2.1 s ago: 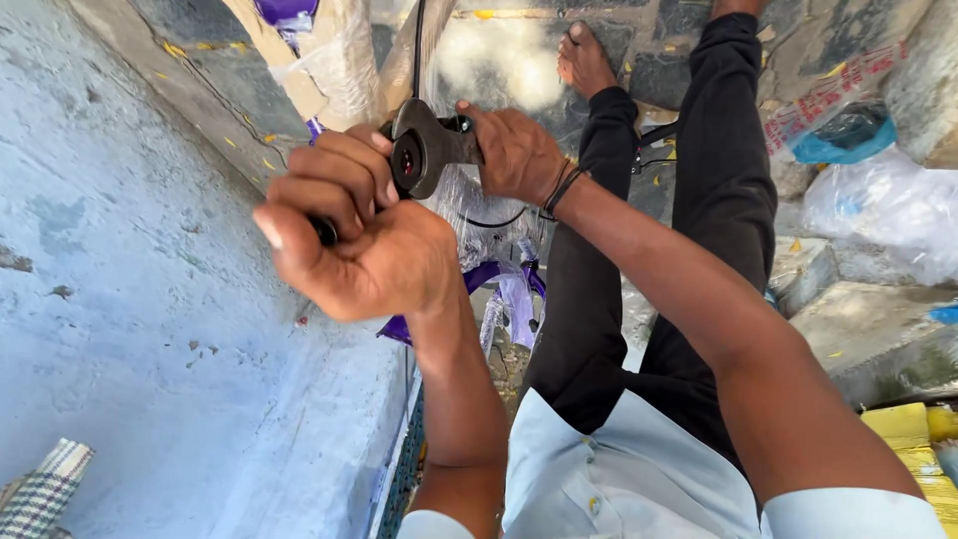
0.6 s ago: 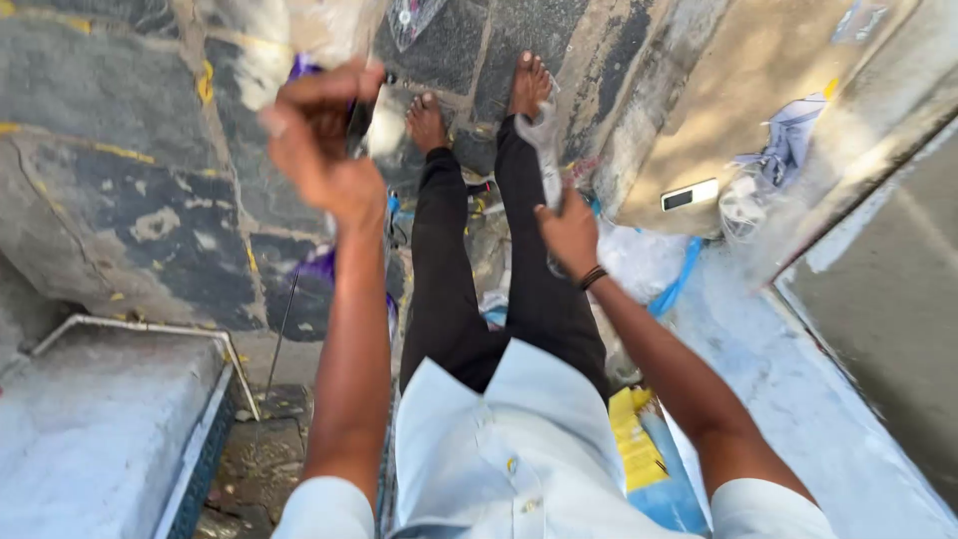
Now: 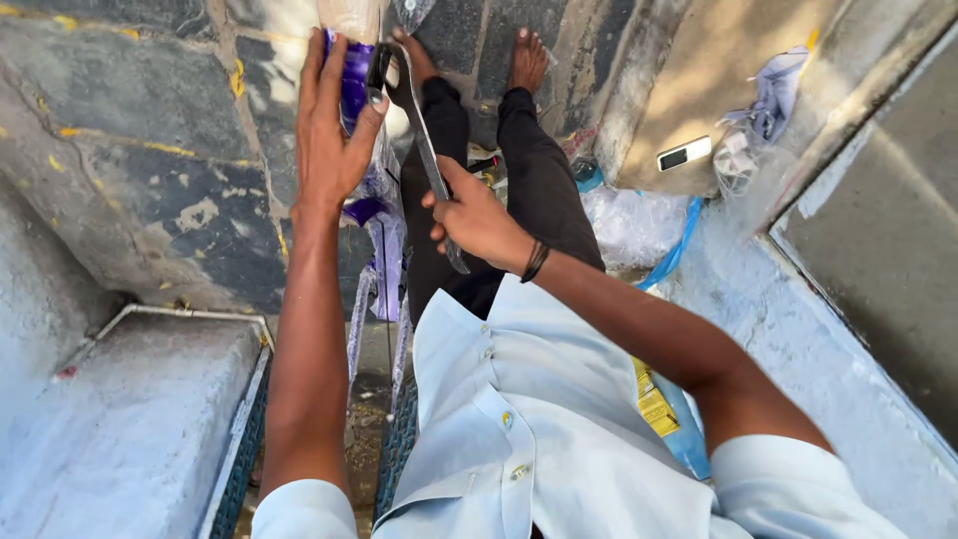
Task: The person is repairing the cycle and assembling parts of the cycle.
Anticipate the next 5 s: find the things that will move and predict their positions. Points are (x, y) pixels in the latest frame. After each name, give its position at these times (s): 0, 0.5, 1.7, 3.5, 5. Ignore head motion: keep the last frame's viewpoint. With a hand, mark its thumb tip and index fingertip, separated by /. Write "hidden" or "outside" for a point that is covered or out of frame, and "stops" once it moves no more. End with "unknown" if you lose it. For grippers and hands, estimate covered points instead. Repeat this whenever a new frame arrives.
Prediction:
large steel open-ended wrench: (427, 153) (401, 155) (418, 150) outside hidden
left hand: (386, 103)/(336, 35) (412, 107)/(390, 58) (407, 103)/(385, 51) outside outside
right hand: (440, 205)/(428, 167) (430, 206)/(428, 191) (457, 211)/(457, 172) outside outside

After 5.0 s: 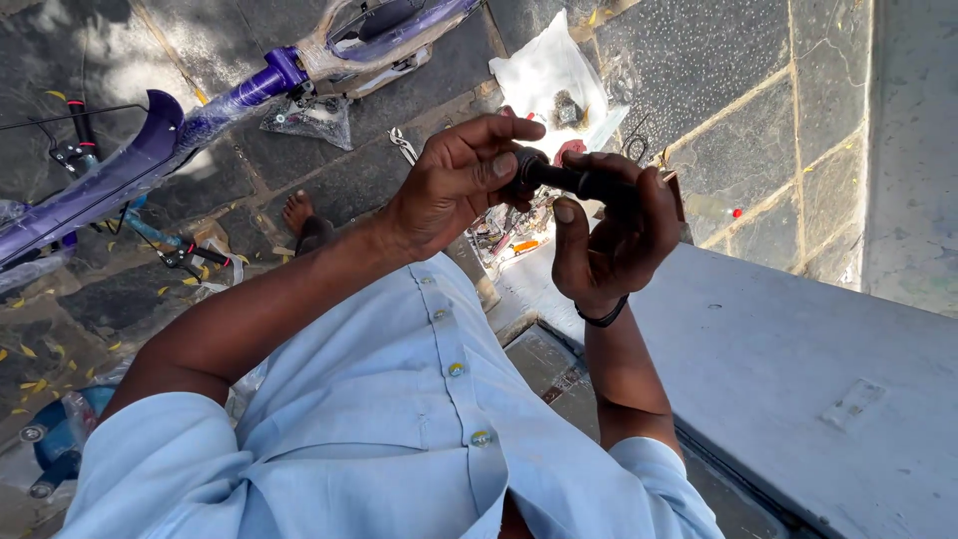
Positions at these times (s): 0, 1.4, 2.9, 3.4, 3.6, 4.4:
black bottom bracket spindle with cup: (566, 177) (334, 152) (262, 97) (218, 107) (252, 124) (292, 140)
left hand: (507, 159)/(538, 134) (321, 180)/(300, 160) (291, 183)/(300, 190) (221, 151)/(224, 152) (208, 162)/(202, 154) (220, 163)/(201, 154)
right hand: (569, 205)/(667, 194) (350, 115)/(359, 122) (265, 95)/(261, 88) (219, 106)/(219, 99) (250, 131)/(256, 127) (290, 148)/(299, 138)

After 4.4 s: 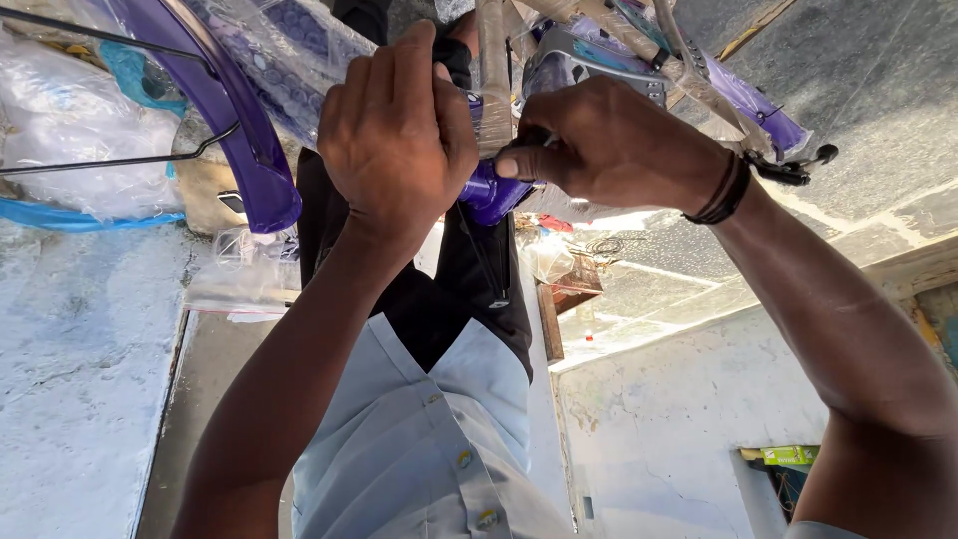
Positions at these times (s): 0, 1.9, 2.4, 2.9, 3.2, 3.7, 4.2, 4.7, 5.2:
black bottom bracket spindle with cup: (527, 154) hidden (540, 222) (532, 195) (527, 172) (501, 141) (495, 107) (499, 85) (501, 85)
left hand: (430, 68)/(424, 23) (395, 202)/(384, 170) (412, 191)/(390, 133) (416, 229)/(394, 163) (420, 255)/(398, 190) (403, 80)/(386, 33) outside outside outside

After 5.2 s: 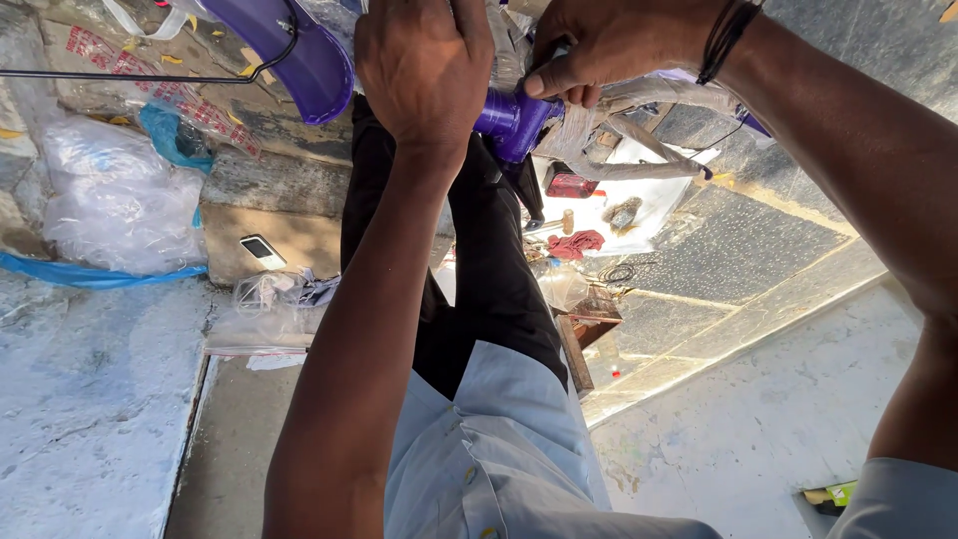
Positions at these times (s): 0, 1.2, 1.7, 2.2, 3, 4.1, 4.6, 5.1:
black bottom bracket spindle with cup: (551, 63) (548, 72) (550, 74) (549, 74) (545, 84) (475, 67) (490, 41) (505, 12)
silver slip-joint pliers: hidden hidden hidden hidden hidden (613, 185) (582, 186) (613, 240)
left hand: outside outside outside outside outside (553, 111)/(523, 82) unknown
right hand: (527, 87)/(556, 85) (537, 103)/(534, 73) (538, 95)/(541, 81) (529, 92)/(551, 95) (531, 77)/(583, 90) (438, 302)/(428, 308) (476, 131)/(487, 127) (469, 188)/(473, 189)

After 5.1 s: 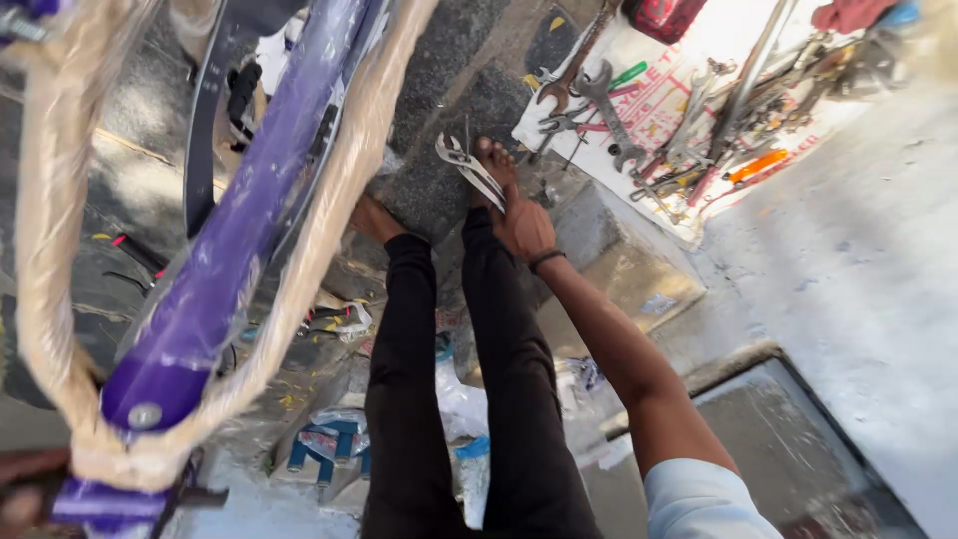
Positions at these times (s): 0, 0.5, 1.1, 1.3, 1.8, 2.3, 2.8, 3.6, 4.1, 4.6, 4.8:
black bottom bracket spindle with cup: (187, 497) (187, 497) (187, 497) (187, 497) (187, 497) (187, 497) outside outside outside outside outside
silver slip-joint pliers: (473, 172) hidden hidden outside outside outside outside outside outside outside outside
left hand: (30, 465)/(59, 464) (8, 393)/outside outside outside (37, 273)/(24, 249) (183, 191)/(182, 179) (164, 317)/(176, 301) (151, 332)/(180, 322) (154, 329)/(186, 315) (161, 320)/(186, 299) (135, 321)/(166, 303)
right hand: (492, 206)/(507, 196) (447, 477)/(459, 490) outside outside outside/(7, 327) outside/(44, 291) outside/(25, 309) (25, 310)/(76, 297) (54, 311)/(94, 284) outside outside/(6, 371)

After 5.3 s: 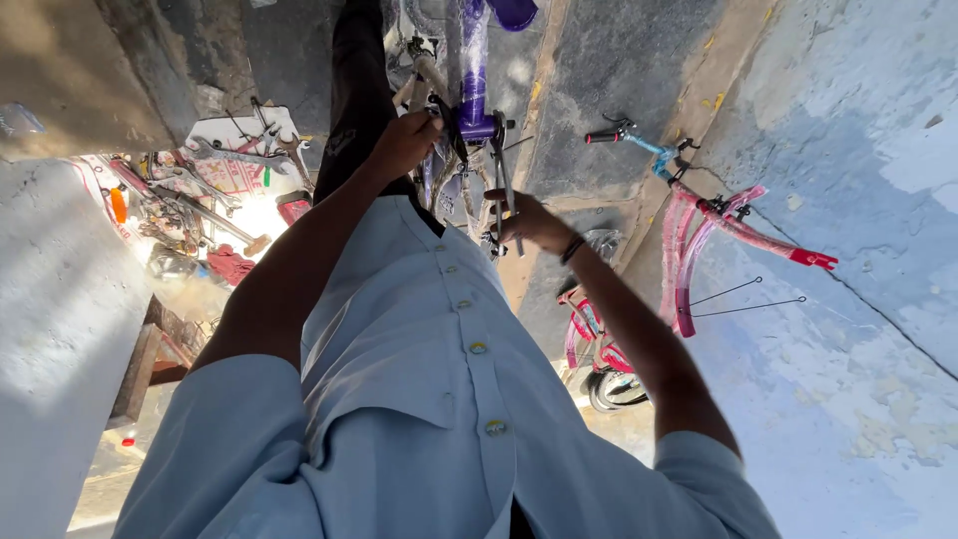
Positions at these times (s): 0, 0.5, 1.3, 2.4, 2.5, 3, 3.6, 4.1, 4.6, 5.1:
black bottom bracket spindle with cup: (501, 126) (501, 119) (498, 127) (504, 124) (507, 127) (498, 124) (498, 122) (513, 127) (505, 120) (488, 107)
silver slip-joint pliers: (501, 177) (510, 162) (491, 178) (505, 175) (520, 171) (501, 171) (498, 172) (502, 174) (494, 166) (497, 153)
right hand: (492, 228)/(482, 197) (510, 209)/(494, 188) (486, 224)/(474, 197) (498, 213)/(486, 207) (514, 186)/(509, 200) (494, 218)/(492, 227) (491, 223)/(481, 220) (490, 213)/(477, 207) (488, 217)/(472, 203) (496, 191)/(487, 198)

